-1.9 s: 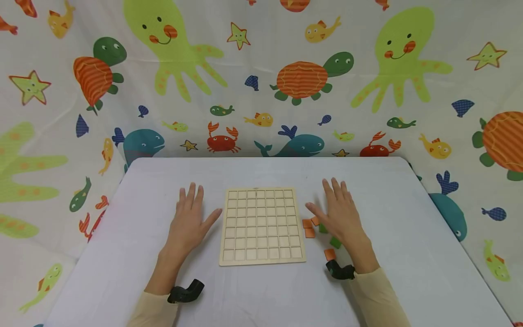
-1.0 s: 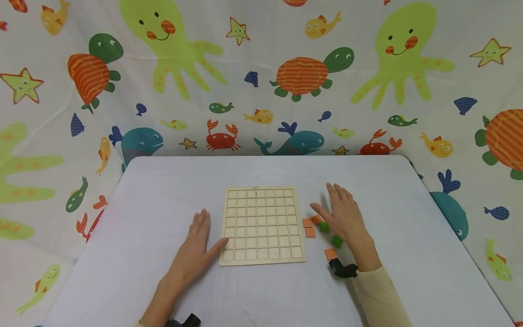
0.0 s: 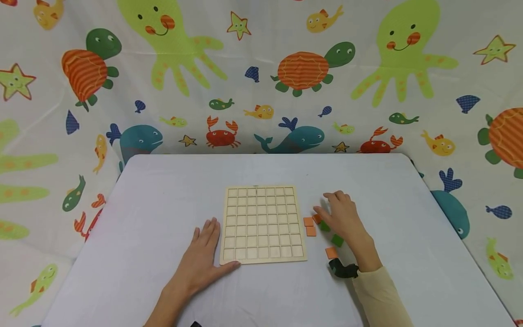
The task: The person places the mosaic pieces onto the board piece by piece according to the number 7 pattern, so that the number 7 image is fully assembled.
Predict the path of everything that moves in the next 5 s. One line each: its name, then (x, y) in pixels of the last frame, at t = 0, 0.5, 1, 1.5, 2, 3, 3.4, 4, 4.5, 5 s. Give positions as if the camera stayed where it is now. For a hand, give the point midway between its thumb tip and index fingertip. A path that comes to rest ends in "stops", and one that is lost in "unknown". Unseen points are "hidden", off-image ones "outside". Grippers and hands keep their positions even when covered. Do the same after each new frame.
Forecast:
right hand: (316, 203) (316, 211) (315, 218) (314, 222) (314, 222) (314, 223) (314, 223) (315, 225) (314, 223) (311, 218)

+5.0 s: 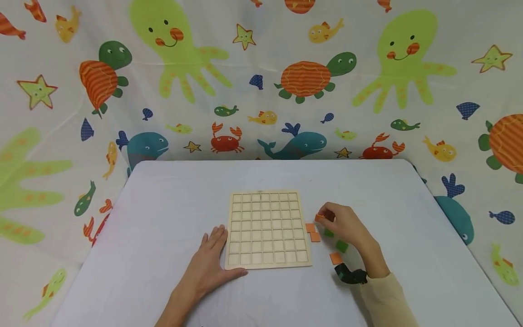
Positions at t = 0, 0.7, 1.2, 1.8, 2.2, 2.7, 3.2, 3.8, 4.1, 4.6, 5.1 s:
orange square mosaic tile: (320, 218) (284, 206) (260, 203) (256, 204) stops
right hand: (314, 221) (278, 205) (255, 202) (251, 203) (250, 203) (250, 204) (253, 199) (274, 200) (287, 198) (300, 195) (313, 192)

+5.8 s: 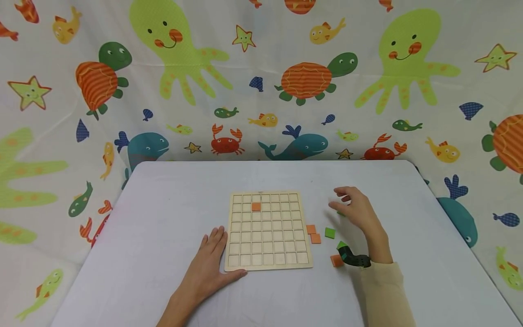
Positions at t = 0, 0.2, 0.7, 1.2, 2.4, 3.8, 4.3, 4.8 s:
green square mosaic tile: (342, 213) (342, 213) (342, 213) (342, 211) (337, 210) (329, 202) (321, 200) (312, 201)
right hand: (329, 197) (332, 200) (335, 207) (338, 214) (335, 212) (330, 201) (321, 199) (312, 200)

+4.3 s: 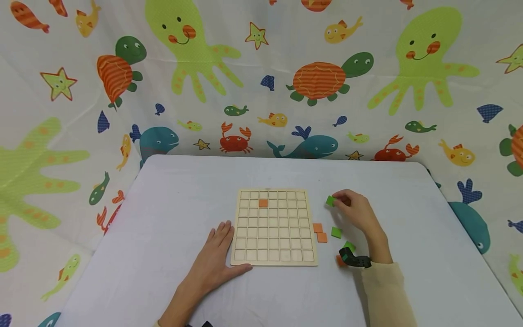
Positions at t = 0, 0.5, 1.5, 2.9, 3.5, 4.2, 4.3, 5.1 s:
green square mosaic tile: (331, 201) (321, 202) (298, 200) (274, 203) stops
right hand: (330, 200) (321, 200) (297, 198) (271, 201) (269, 202) (270, 202) (271, 201) (280, 201)

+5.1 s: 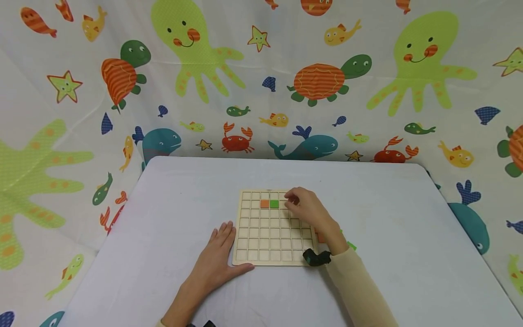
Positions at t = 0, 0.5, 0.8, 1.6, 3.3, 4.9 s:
right hand: (280, 201) (288, 205) (291, 206) (302, 212) (313, 227) (319, 219)

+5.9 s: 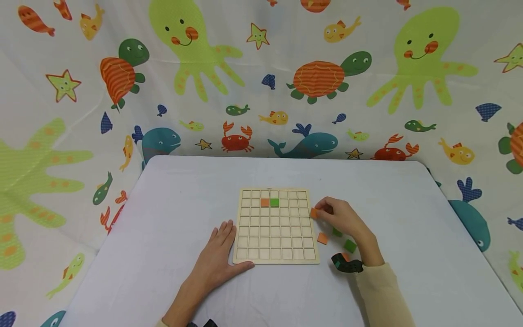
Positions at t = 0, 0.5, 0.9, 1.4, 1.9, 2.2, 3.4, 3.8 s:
orange square mosaic tile: (315, 213) (306, 209) (301, 207) (293, 205) (288, 204) (286, 203) (282, 206) (281, 206)
right hand: (312, 213) (304, 208) (298, 206) (291, 203) (285, 201) (282, 201) (277, 206) (277, 204)

